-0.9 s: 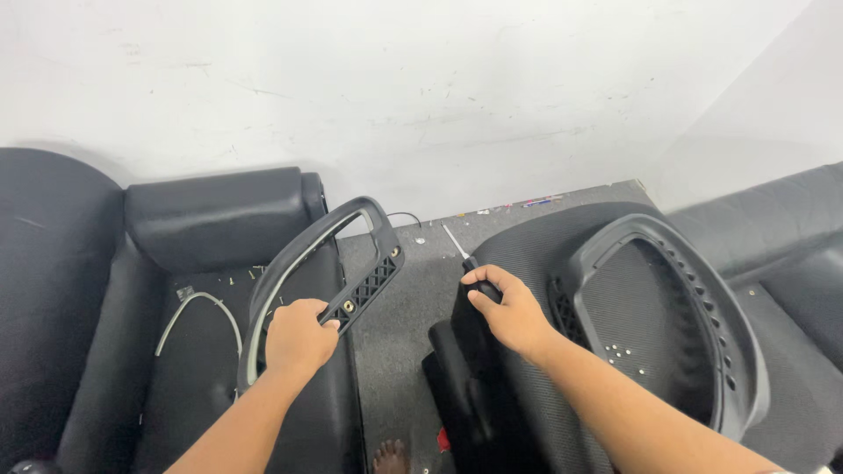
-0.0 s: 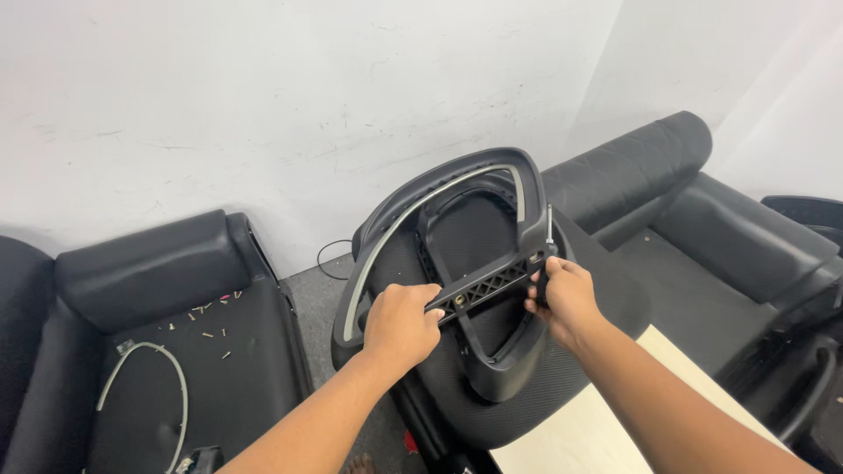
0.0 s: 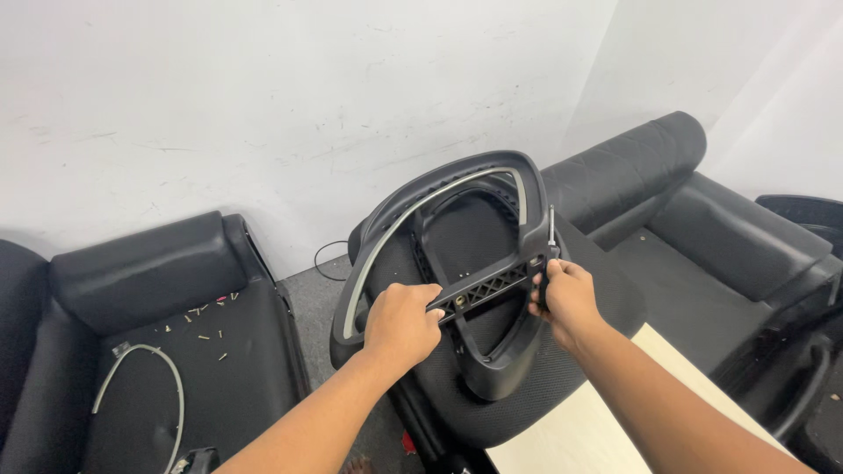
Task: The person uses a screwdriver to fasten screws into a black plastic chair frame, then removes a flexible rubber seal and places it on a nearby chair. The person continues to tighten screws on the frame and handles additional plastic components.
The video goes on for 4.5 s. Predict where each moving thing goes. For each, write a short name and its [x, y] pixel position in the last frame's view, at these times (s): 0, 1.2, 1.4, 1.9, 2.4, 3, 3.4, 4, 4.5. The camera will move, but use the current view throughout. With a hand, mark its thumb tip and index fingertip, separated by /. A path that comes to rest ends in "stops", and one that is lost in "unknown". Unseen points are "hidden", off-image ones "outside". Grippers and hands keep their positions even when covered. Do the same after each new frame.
black plastic armrest frame with grey trim: [444, 252] [465, 243] [462, 245] [476, 183] [420, 245] [409, 260] [414, 260] [418, 254] [402, 274]
black plastic armrest frame: [482, 283] [482, 283] [482, 283] [482, 283] [482, 283] [478, 270] [510, 268] [539, 266] [540, 261]
black-handled screwdriver: [551, 257] [569, 244] [562, 247] [556, 255] [527, 296] [547, 272] [593, 276] [627, 288] [623, 290]
left hand: [439, 312]/[441, 299] [447, 301]/[435, 289] [453, 304]/[428, 294] [448, 244]/[426, 257] [410, 263]/[395, 276] [380, 302]/[363, 317] [386, 301]/[370, 316] [393, 298]/[378, 307] [380, 317]/[365, 326]
right hand: [553, 259]/[538, 273] [545, 261]/[555, 262] [535, 265]/[540, 267] [534, 273]/[531, 278] [483, 310]/[517, 330] [506, 291]/[526, 308] [551, 291]/[572, 311] [580, 294]/[594, 312] [574, 300]/[601, 321]

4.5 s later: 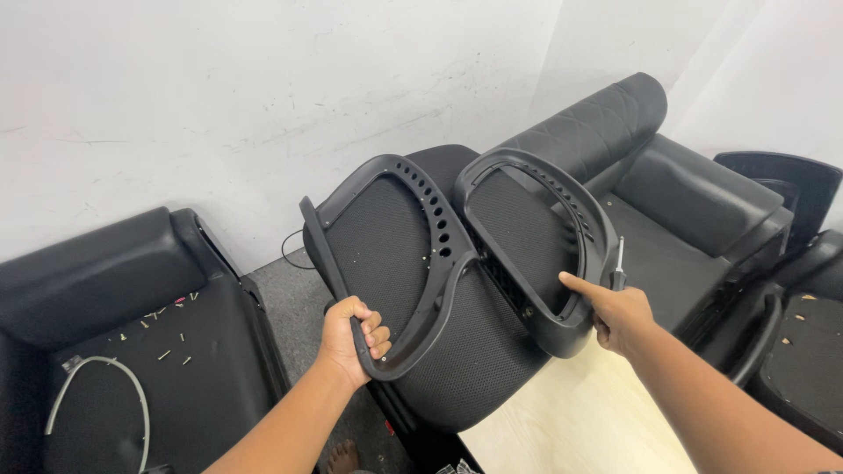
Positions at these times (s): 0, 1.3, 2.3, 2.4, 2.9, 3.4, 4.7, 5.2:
black plastic armrest frame with grey trim: [389, 266] [418, 280] [423, 306] [423, 306] [423, 306] [423, 306] [416, 265] [413, 262]
black plastic armrest frame: [535, 248] [614, 322] outside outside outside outside [585, 438] [585, 438]
black-handled screwdriver: [619, 271] [682, 367] outside outside outside outside [480, 283] [502, 262]
left hand: [367, 310]/[353, 321] [461, 352]/[431, 366] outside outside outside outside [419, 339]/[418, 306] [440, 339]/[412, 303]
right hand: [568, 282]/[597, 303] [628, 382]/[646, 395] outside outside outside outside [486, 300]/[491, 283] [485, 270]/[510, 259]

